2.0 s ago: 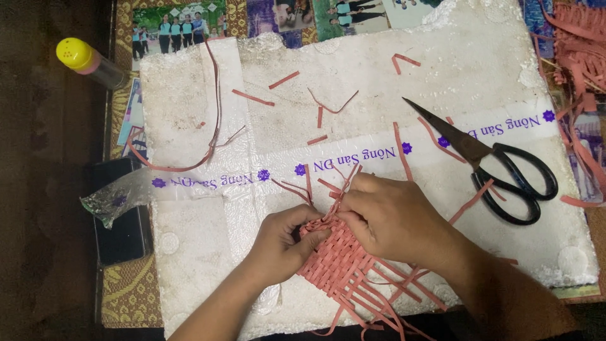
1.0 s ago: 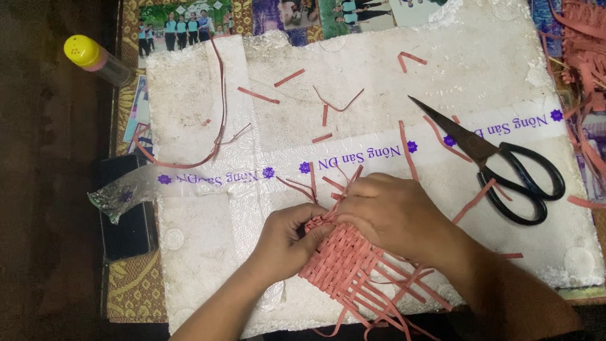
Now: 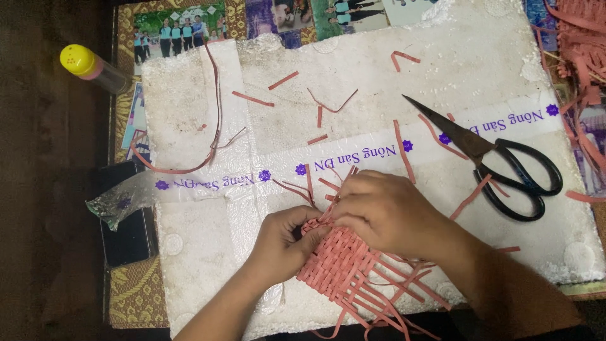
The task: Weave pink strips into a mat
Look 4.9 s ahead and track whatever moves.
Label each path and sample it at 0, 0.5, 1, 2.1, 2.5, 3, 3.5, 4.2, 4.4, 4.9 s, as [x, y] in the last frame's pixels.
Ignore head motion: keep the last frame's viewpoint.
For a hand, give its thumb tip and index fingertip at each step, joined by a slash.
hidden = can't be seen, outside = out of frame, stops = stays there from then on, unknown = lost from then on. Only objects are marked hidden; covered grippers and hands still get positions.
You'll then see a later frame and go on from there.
pink woven mat: [339, 259] [347, 249] [349, 250] [351, 253] [349, 252] [350, 252] [348, 255] [347, 251] [350, 247] [352, 253]
right hand: [339, 217]/[338, 215] [346, 201]/[352, 197] [343, 205]/[340, 205] [338, 210]/[339, 207] [336, 209]/[339, 206] [343, 210]/[337, 208] [341, 216]/[338, 212] [343, 211]/[340, 209] [350, 201]/[348, 208] [346, 213]/[342, 215]

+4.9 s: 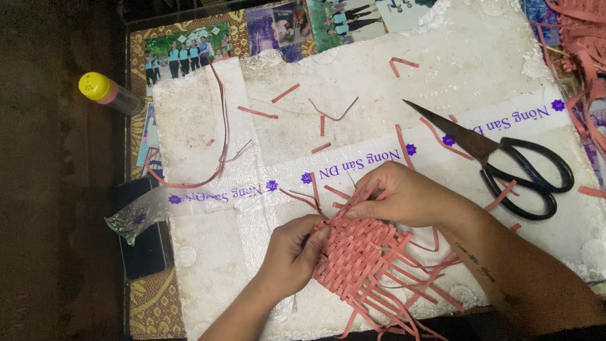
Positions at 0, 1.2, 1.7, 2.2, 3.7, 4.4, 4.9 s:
pink woven mat: [356, 255] [352, 251] [345, 256] [330, 250] [328, 271] [328, 268] [338, 279]
left hand: [326, 228]/[330, 236] [323, 227]/[330, 224] [324, 226]/[325, 209] [302, 217]/[300, 189] [308, 218]/[314, 212] [317, 226]/[319, 214] [331, 231]/[333, 226]
right hand: [348, 216]/[345, 217] [343, 208]/[347, 215] [338, 223]/[340, 219] [347, 220]/[341, 212] [341, 237]/[336, 237] [344, 225]/[336, 215] [339, 220]/[319, 221]

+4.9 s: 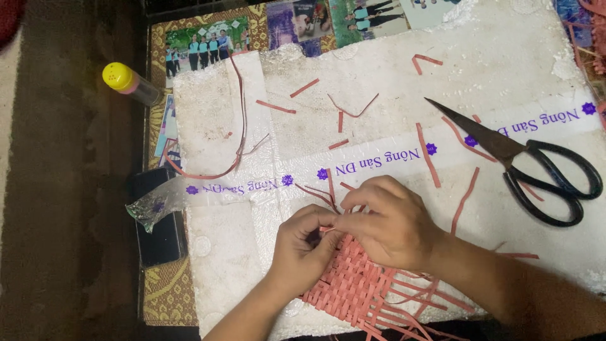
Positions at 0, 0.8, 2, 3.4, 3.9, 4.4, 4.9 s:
pink woven mat: [348, 277] [346, 271] [335, 271] [345, 260] [342, 264] stops
left hand: [343, 228]/[345, 224] [336, 223]/[338, 217] [331, 222]/[339, 215] [334, 235]/[340, 218] [336, 237]/[334, 224] [338, 241]/[338, 229] [338, 243]/[338, 228]
right hand: [352, 217]/[332, 217] [399, 146]/[407, 117] [359, 200]/[360, 206] [361, 207]/[359, 187] [364, 227]/[342, 228] [360, 227]/[349, 225] [367, 231]/[351, 232]

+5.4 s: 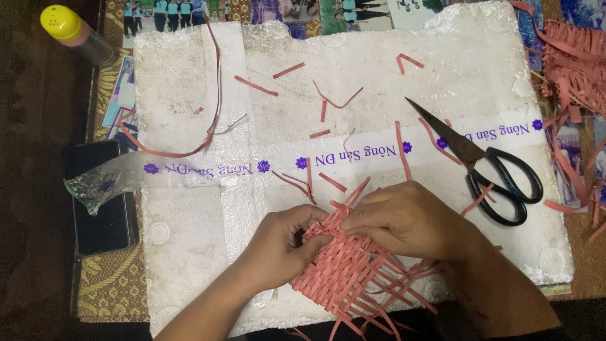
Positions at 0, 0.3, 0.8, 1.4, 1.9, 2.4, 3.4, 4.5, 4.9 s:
pink woven mat: [337, 263] [339, 263] [341, 255] [337, 260] [330, 262] [337, 266] [343, 266] [351, 258] [351, 254]
left hand: [329, 238]/[334, 226] [330, 238]/[336, 228] [329, 233]/[329, 221] [328, 227]/[331, 220] [326, 230]/[323, 227] [334, 235]/[333, 220] [328, 230]/[320, 233] [334, 232]/[328, 226] [333, 233]/[327, 226]
right hand: [353, 229]/[344, 227] [360, 221]/[340, 220] [349, 202]/[353, 192] [346, 211]/[359, 222] [355, 213]/[333, 214] [344, 215]/[335, 222] [346, 216]/[342, 220] [352, 212]/[350, 202] [349, 192]/[353, 181]

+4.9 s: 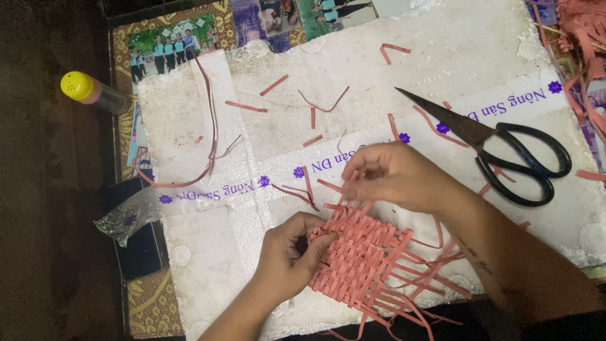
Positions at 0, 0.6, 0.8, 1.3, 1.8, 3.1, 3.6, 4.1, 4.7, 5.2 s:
pink woven mat: [352, 256] [352, 254] [352, 255] [353, 257] [355, 258] [351, 254] [345, 251] [338, 257] [343, 262] [335, 265]
left hand: [332, 237]/[326, 230] [328, 234]/[323, 225] [329, 233]/[324, 225] [330, 234]/[324, 226] [331, 234]/[327, 228] [329, 232]/[326, 221] [327, 229]/[326, 217] [326, 233]/[329, 217] stops
right hand: [343, 194]/[346, 182] [335, 208]/[332, 207] [335, 211]/[330, 208] [332, 216]/[328, 209] [329, 218]/[331, 215] [349, 184]/[337, 172] [338, 191]/[342, 189] [358, 225]/[336, 226] [340, 225]/[332, 222] [348, 219]/[325, 217]

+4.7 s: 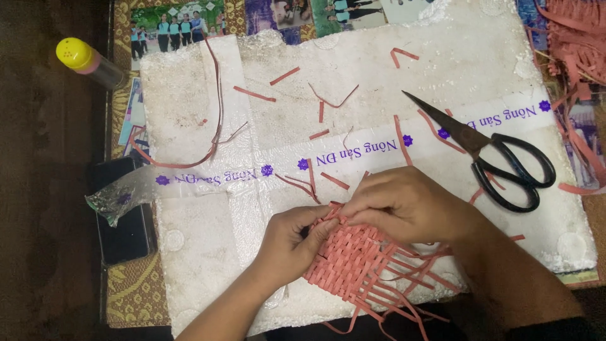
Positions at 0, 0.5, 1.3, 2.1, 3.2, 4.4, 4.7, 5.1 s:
pink woven mat: [349, 255] [340, 257] [337, 267] [341, 264] [343, 267] [350, 272] stops
left hand: [335, 224]/[342, 209] [332, 224]/[340, 210] [333, 225]/[343, 218] [332, 222]/[338, 221] [336, 226]/[334, 230] [342, 240]/[341, 239] stops
right hand: [351, 218]/[342, 214] [357, 213]/[335, 210] [340, 218]/[347, 217] [348, 210]/[347, 211] [350, 215]/[345, 219] [348, 220]/[352, 225] [345, 218]/[356, 225] [349, 222]/[350, 227]

